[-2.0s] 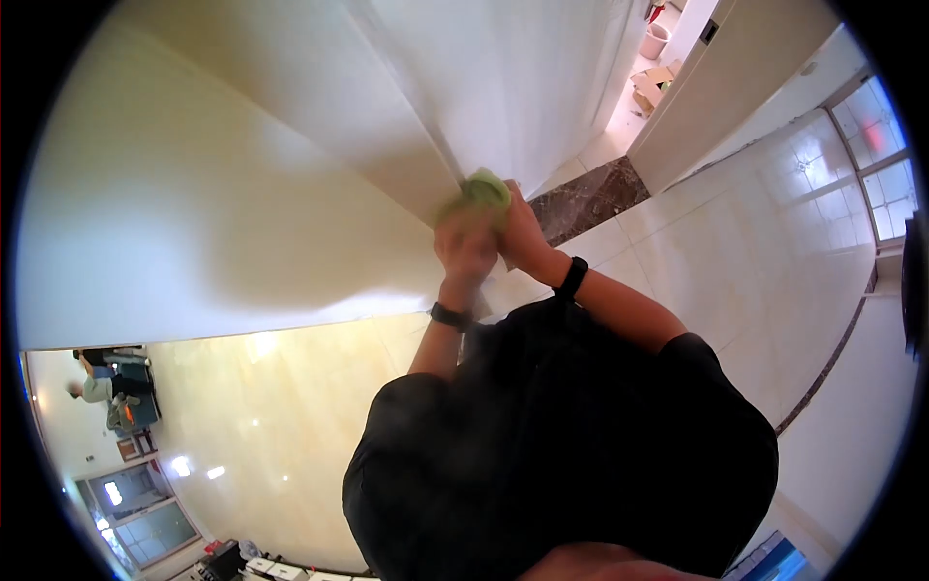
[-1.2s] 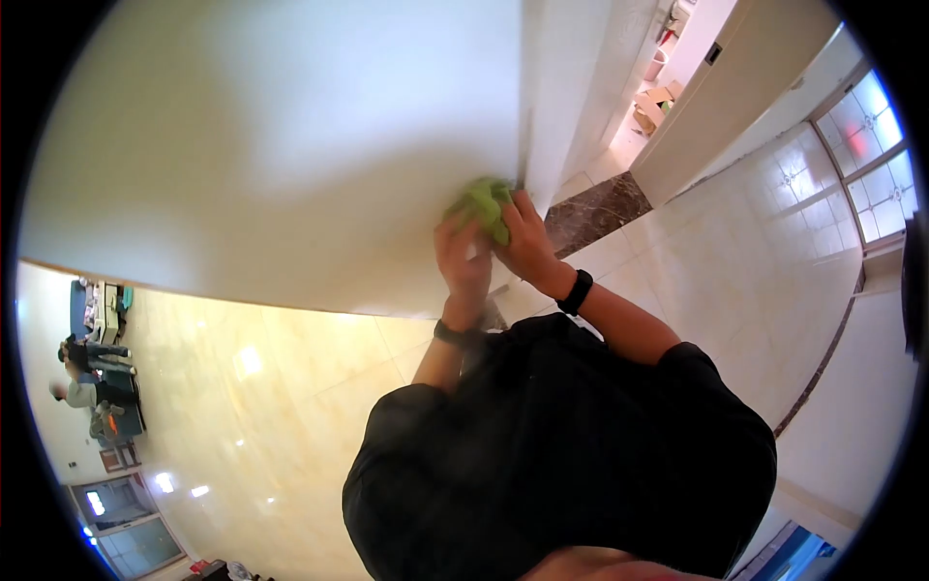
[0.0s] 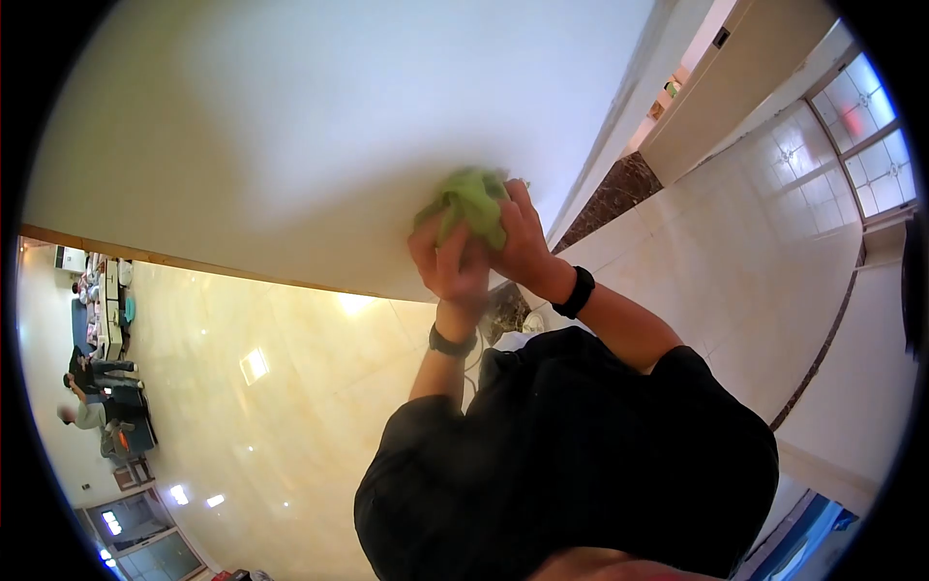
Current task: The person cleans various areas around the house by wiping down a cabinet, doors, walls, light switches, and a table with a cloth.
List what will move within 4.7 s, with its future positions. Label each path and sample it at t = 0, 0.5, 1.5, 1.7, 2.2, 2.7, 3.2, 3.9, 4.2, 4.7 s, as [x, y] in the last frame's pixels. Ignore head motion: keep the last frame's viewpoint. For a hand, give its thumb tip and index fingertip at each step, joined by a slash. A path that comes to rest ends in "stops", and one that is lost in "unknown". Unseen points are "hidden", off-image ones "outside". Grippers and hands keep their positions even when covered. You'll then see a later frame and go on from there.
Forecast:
green cleaning cloth: [470, 202] [396, 227] [364, 282] [412, 288] [543, 453] outside outside outside outside outside
left hand: [467, 226]/[462, 217] [397, 250]/[385, 247] [362, 311]/[351, 304] [406, 315]/[402, 304] [526, 466]/[541, 436] outside/[636, 576] outside outside outside outside
right hand: [466, 234]/[470, 191] [403, 258]/[397, 217] [368, 301]/[373, 267] [410, 304]/[422, 282] [524, 475]/[546, 460] outside outside outside outside outside

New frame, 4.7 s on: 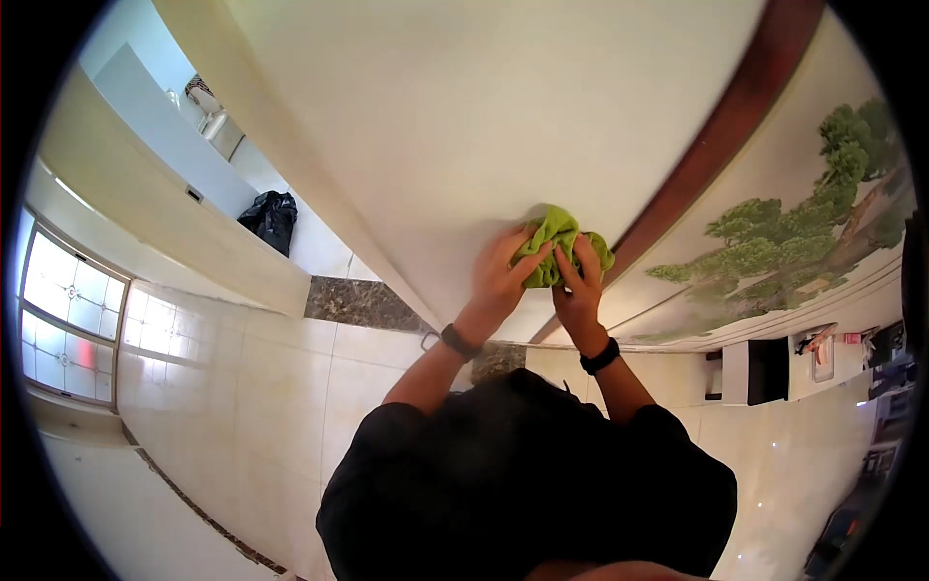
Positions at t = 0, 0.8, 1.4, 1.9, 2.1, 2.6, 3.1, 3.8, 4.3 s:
green cleaning cloth: [557, 244] [491, 220] [352, 211] [367, 266] [365, 255] [443, 243] [505, 237] [590, 280] [573, 252]
left hand: [530, 261]/[547, 242] [465, 229]/[474, 212] [335, 229]/[328, 211] [358, 274]/[348, 257] [360, 261]/[347, 246] [431, 252]/[428, 229] [490, 244]/[488, 228] [589, 285]/[593, 270] [550, 265]/[546, 250]
right hand: [561, 273]/[555, 247] [480, 240]/[490, 231] [358, 231]/[351, 212] [383, 274]/[365, 265] [384, 260]/[363, 253] [457, 250]/[445, 246] [521, 246]/[501, 237] [597, 287]/[594, 278] [570, 268]/[563, 243]

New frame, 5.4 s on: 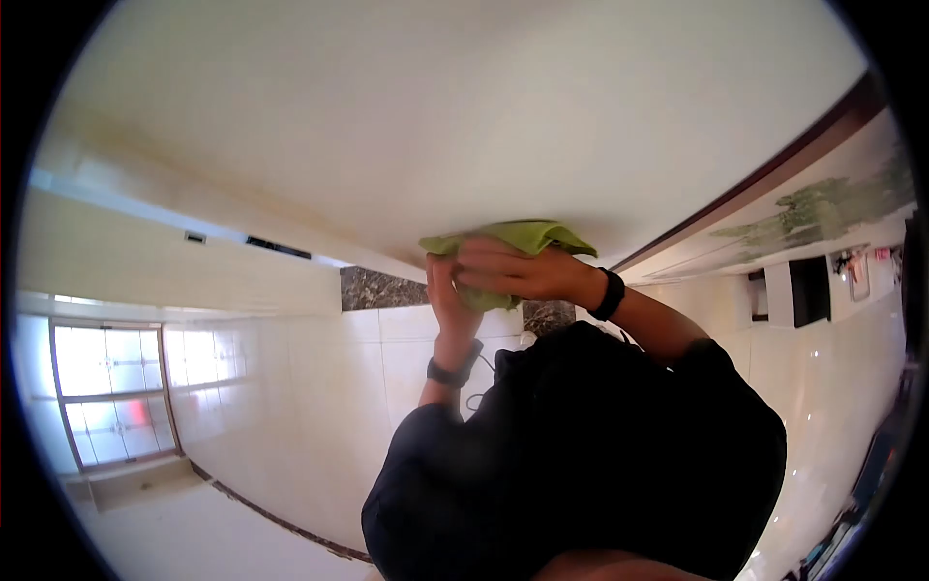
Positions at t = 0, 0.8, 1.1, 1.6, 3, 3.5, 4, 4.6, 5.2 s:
green cleaning cloth: [502, 247] [696, 230] [681, 246] [801, 222] [817, 235] [805, 223] [781, 240] [800, 242] [777, 239]
left hand: [485, 266]/[464, 250] [663, 248]/[690, 215] [661, 259]/[684, 233] [801, 234]/[811, 213] [806, 249]/[824, 229] [794, 230]/[806, 210] [775, 251]/[784, 234] [790, 256]/[803, 235] [769, 252]/[779, 229]
right hand: [496, 279]/[464, 273] [688, 218]/[712, 213] [676, 237]/[688, 233] [788, 228]/[803, 227] [808, 233]/[822, 235] [802, 234]/[812, 219] [778, 250]/[780, 242] [795, 239]/[804, 236] [774, 246]/[782, 240]

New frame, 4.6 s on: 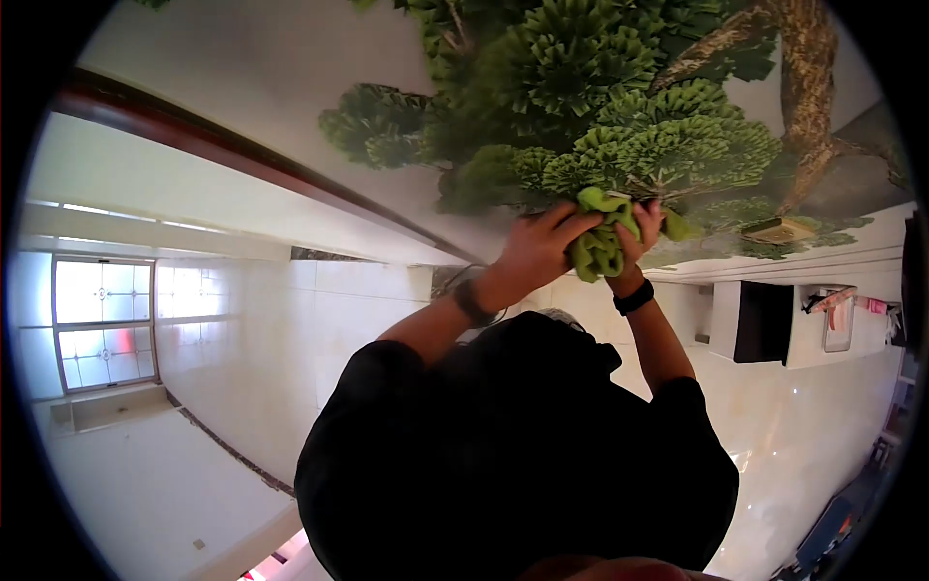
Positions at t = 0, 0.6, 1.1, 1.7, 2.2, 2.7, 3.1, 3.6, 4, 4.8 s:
green cleaning cloth: [601, 232] [475, 216] [536, 261] [601, 284] [795, 235] [834, 262] [779, 266] [814, 242] [794, 263] [701, 246]
left hand: [578, 251]/[596, 220] [465, 233]/[463, 202] [520, 273]/[522, 238] [578, 282]/[591, 257] [778, 247]/[789, 234] [827, 268]/[839, 260] [759, 277]/[771, 265] [800, 251]/[809, 236] [799, 272]/[809, 263] [684, 248]/[683, 232]
right hand: [602, 228]/[612, 224] [483, 226]/[461, 216] [557, 263]/[554, 239] [599, 289]/[645, 230] [782, 262]/[803, 248] [821, 262]/[836, 255] [764, 266]/[786, 266] [810, 253]/[827, 252] [765, 260]/[784, 260] [709, 265]/[706, 248]

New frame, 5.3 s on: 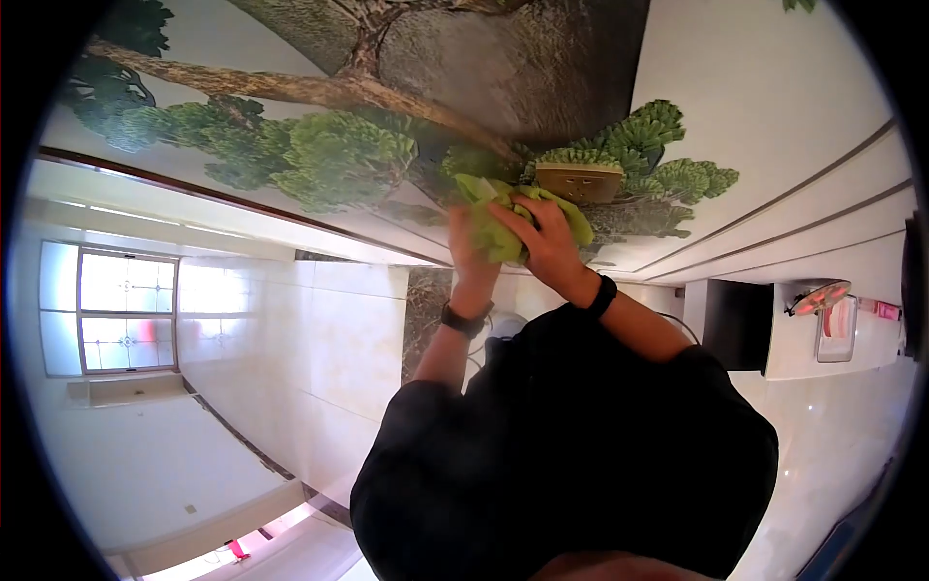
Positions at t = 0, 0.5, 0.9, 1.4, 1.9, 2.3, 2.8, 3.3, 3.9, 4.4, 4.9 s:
green cleaning cloth: [507, 216] [596, 186] [576, 221] [684, 195] [694, 180] [702, 223] [715, 259] [749, 343] [724, 346] [745, 346] [721, 331]
left hand: [500, 222]/[490, 207] [577, 214]/[587, 179] [568, 242]/[565, 217] [654, 214]/[673, 187] [667, 204]/[689, 172] [680, 229]/[694, 209] [714, 268]/[710, 254] [752, 360]/[746, 343] [717, 360]/[720, 350] [739, 352]/[742, 347] [715, 338]/[716, 333]
right hand: [511, 239]/[494, 208] [585, 206]/[605, 186] [580, 233]/[577, 213] [664, 198]/[703, 197] [694, 174]/[710, 165] [700, 208]/[707, 207] [721, 265]/[722, 252] [749, 359]/[756, 336] [725, 362]/[728, 344] [744, 360]/[749, 347] [726, 340]/[726, 330]

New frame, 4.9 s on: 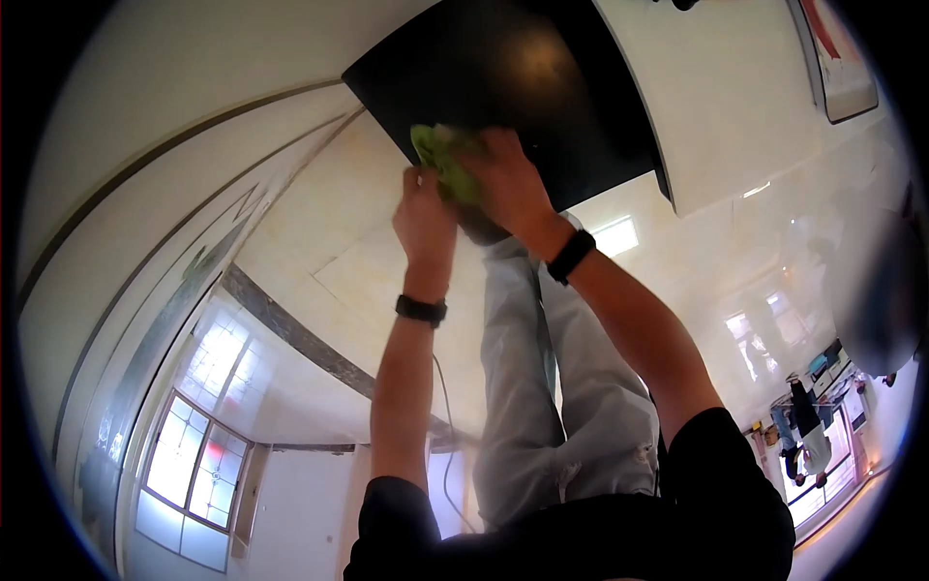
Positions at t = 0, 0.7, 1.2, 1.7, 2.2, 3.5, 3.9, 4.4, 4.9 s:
green cleaning cloth: [449, 161] [549, 181] [462, 117] [559, 166] [497, 209] [480, 53] [504, 121] [584, 293] [721, 149]
left hand: [442, 189]/[436, 175] [538, 210]/[535, 191] [459, 132]/[448, 125] [542, 190]/[541, 175] [493, 237]/[486, 224] [467, 66]/[455, 50] [489, 148]/[488, 132] [564, 313]/[562, 295] [715, 198]/[717, 170]
right hand: [476, 174]/[458, 152] [570, 206]/[564, 176] [489, 131]/[476, 107] [572, 200]/[572, 165] [517, 239]/[510, 210] [486, 75]/[494, 45] [513, 161]/[519, 131] [594, 313]/[601, 293] [726, 189]/[739, 144]

